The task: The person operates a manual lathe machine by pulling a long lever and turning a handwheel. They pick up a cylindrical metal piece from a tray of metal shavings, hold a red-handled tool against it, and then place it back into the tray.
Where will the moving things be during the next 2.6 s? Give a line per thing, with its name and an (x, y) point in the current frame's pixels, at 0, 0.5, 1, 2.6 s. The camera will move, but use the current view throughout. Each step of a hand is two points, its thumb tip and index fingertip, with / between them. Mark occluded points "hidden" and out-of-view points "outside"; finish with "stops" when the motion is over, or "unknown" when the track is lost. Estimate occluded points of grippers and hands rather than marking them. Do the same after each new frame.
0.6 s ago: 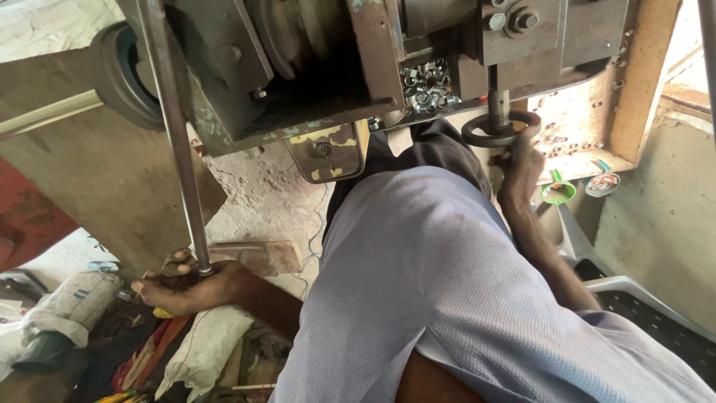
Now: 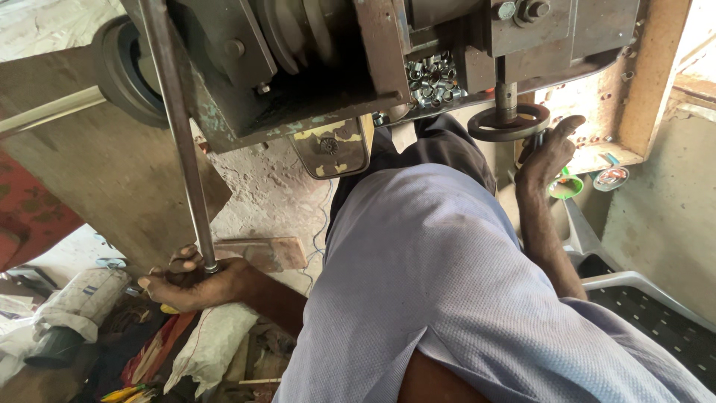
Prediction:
long steel lever: (182, 132) (180, 131) (196, 138) (296, 178)
round metal handwheel: (508, 122) (508, 125) (508, 126) (548, 173)
left hand: (155, 293)/(153, 268) (188, 268)/(150, 278) (167, 276)/(179, 260) (330, 226)/(298, 208)
right hand: (581, 123)/(542, 150) (478, 131)/(477, 128) (480, 136)/(478, 139) unknown

